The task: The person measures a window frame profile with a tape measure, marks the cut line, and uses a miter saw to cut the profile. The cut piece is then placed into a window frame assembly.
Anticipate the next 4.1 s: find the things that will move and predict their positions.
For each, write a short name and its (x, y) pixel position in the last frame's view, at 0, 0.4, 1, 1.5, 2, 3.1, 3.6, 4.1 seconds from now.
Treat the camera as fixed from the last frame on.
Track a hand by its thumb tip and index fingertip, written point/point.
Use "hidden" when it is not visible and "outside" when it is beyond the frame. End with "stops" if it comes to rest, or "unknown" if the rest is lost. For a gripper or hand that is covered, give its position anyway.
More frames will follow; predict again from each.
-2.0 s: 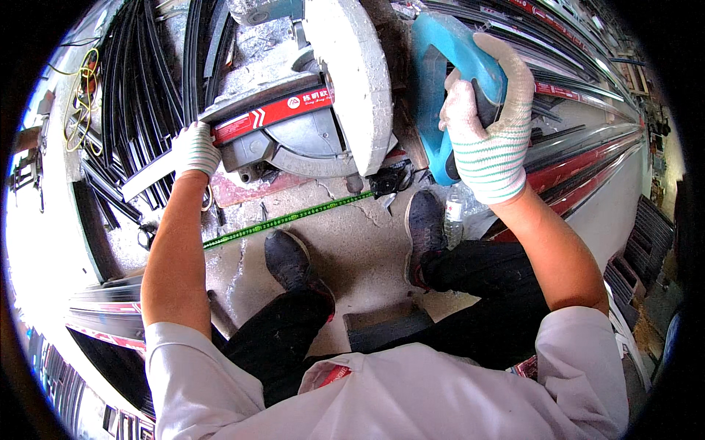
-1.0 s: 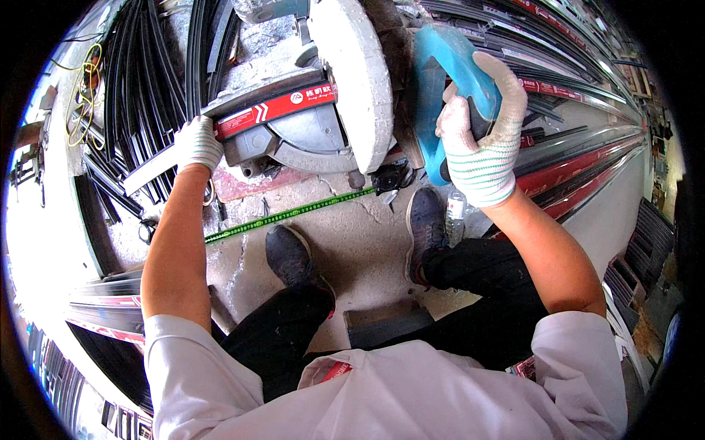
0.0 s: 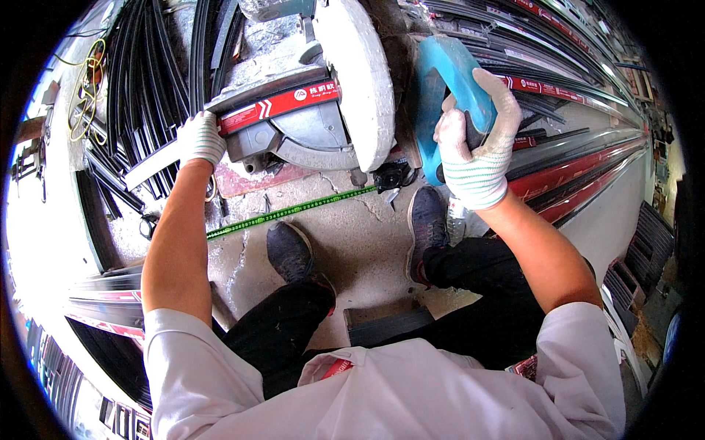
miter saw with blue handle: (380, 97) (380, 101) (361, 57) (331, 6) (328, 28) stops
short black window profile with red film: (229, 123) (231, 121) (205, 134) (141, 191) (109, 338) (195, 391) stops
left hand: (213, 127)/(213, 121) (214, 127)/(213, 121) (201, 138)/(199, 131) (130, 200)/(127, 194) (114, 343)/(107, 333) (200, 385)/(191, 385) stops
right hand: (450, 114)/(476, 76) (442, 131)/(470, 95) outside unknown

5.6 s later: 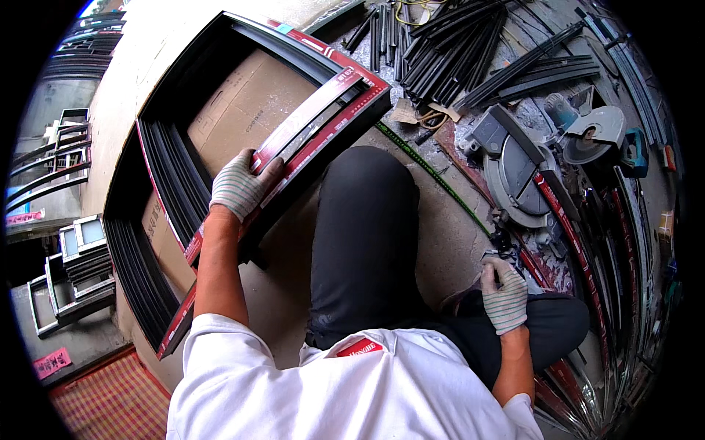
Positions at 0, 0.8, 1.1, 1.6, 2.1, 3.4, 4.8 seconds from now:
short black window profile with red film: (264, 157) (271, 155) (272, 162) (272, 159) (274, 165) (279, 169) (278, 159)
left hand: (283, 162)/(256, 156) (277, 168)/(259, 167) (275, 176)/(260, 170) (277, 177)/(261, 169) (280, 180)/(259, 163) (272, 196)/(246, 173) (271, 181)/(252, 161)
right hand: (489, 266)/(488, 262) (483, 267)/(485, 262) (479, 268)/(480, 261) (477, 269)/(478, 263) (474, 270)/(474, 264) (435, 283)/(436, 277) (443, 276)/(444, 269)

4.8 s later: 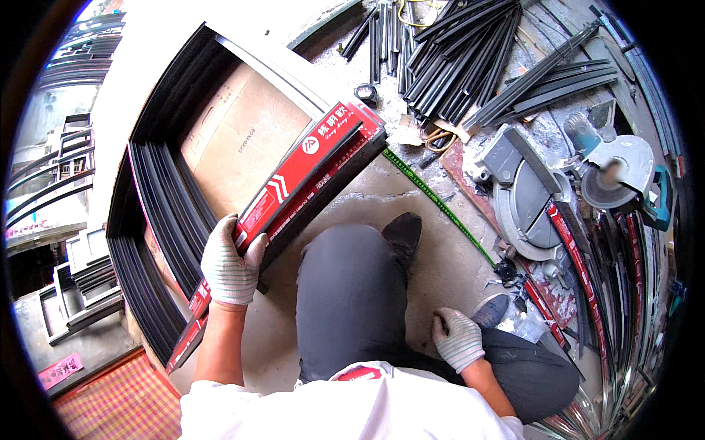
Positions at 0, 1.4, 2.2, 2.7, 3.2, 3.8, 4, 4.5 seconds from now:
short black window profile with red film: (260, 211) (231, 193) (232, 194) (230, 192) (235, 183) (238, 184) (237, 184) (239, 191)
left hand: (255, 236)/(233, 215) (254, 180)/(244, 172) (243, 169)/(248, 165) (235, 177)/(241, 171) (235, 180)/(236, 176) (233, 184)/(234, 180) (234, 185)/(234, 181) (234, 193)/(228, 179)
right hand: (437, 320)/(440, 312) (451, 312)/(453, 305) (456, 311)/(456, 304) (452, 315)/(455, 306) (444, 317)/(446, 310) stops

